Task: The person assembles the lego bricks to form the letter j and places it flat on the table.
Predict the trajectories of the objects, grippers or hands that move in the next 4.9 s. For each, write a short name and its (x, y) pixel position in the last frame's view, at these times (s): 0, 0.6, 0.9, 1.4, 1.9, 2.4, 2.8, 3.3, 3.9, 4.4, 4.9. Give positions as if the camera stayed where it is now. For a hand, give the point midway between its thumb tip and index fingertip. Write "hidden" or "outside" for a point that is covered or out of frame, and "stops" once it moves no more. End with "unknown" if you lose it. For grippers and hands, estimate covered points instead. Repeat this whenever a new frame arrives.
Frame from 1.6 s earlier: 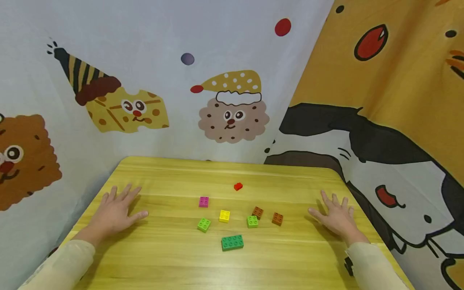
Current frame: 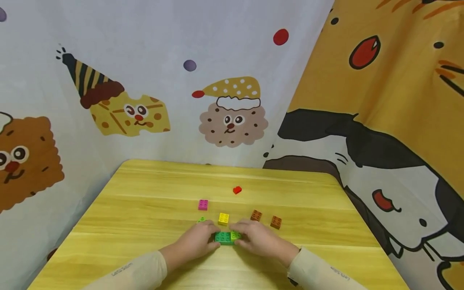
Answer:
lime green square lego brick: (202, 220) (202, 220) (202, 220) (202, 220) (202, 220) (201, 222) (204, 228) (212, 234) stops
left hand: (221, 241) (221, 242) (221, 242) (221, 242) (221, 242) (207, 224) (211, 232) (220, 237) stops
right hand: (232, 235) (231, 234) (231, 233) (231, 234) (231, 234) (230, 233) (230, 233) (229, 233) (229, 233) (241, 220) (275, 211)

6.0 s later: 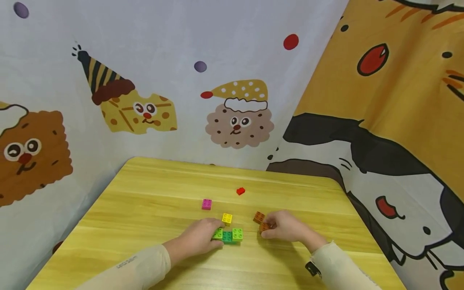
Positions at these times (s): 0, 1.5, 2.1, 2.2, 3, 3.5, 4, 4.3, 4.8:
brown square lego brick: (265, 228) (238, 229) stops
right hand: (264, 232) (235, 231) (235, 229) (235, 229) (233, 229) (233, 229) (234, 229) (234, 229) (254, 219)

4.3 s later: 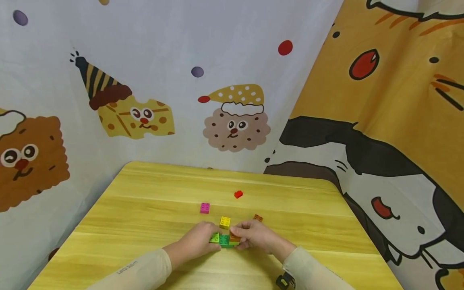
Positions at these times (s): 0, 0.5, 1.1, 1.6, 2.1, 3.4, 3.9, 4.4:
brown square lego brick: (258, 218) (257, 219) (257, 220) (257, 219) (244, 215) (234, 231) stops
right hand: (233, 232) (252, 222) (257, 221) (256, 221) (245, 219) (235, 227) stops

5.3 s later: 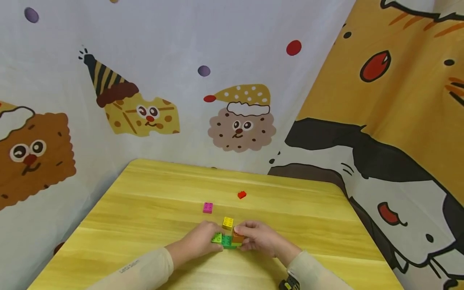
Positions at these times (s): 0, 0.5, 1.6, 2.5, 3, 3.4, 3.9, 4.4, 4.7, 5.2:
right hand: (236, 231) (236, 231) (236, 229) (236, 230) (236, 230) (237, 229) (241, 224) (237, 212) (230, 217) (232, 221)

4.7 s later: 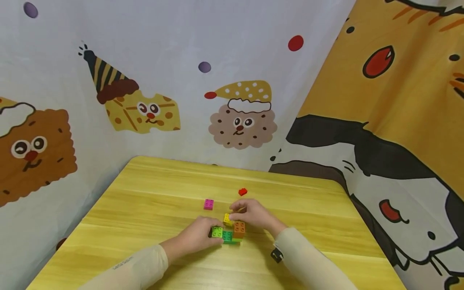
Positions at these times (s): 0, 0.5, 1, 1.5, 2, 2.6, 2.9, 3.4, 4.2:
yellow square lego brick: (228, 219) (233, 217) (245, 217) (241, 223) stops
right hand: (231, 214) (233, 218) (245, 220) (241, 226) (241, 225) stops

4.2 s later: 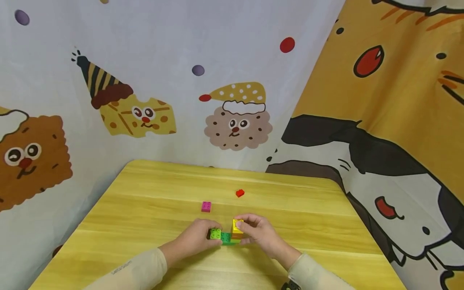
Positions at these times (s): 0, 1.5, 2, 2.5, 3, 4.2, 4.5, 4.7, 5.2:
long dark green lego brick: (225, 238) (217, 232) stops
lime green square lego brick: (235, 241) (226, 235) stops
lime green square lego brick: (215, 234) (207, 228) stops
brown square lego brick: (236, 238) (227, 231) stops
brown square lego brick: (237, 234) (228, 228) stops
yellow square lego brick: (238, 226) (228, 219) (229, 220) (229, 220) (229, 220) (229, 220) (229, 220) (228, 222) (229, 225)
magenta square lego brick: (206, 206) (206, 206) (206, 206) (206, 206) (206, 206) (241, 204) (236, 207) (232, 213) (229, 215)
left hand: (223, 239) (214, 232) stops
right hand: (237, 223) (232, 210) (234, 202) (224, 203) (214, 205) (240, 209) (239, 212) (233, 216) (230, 212)

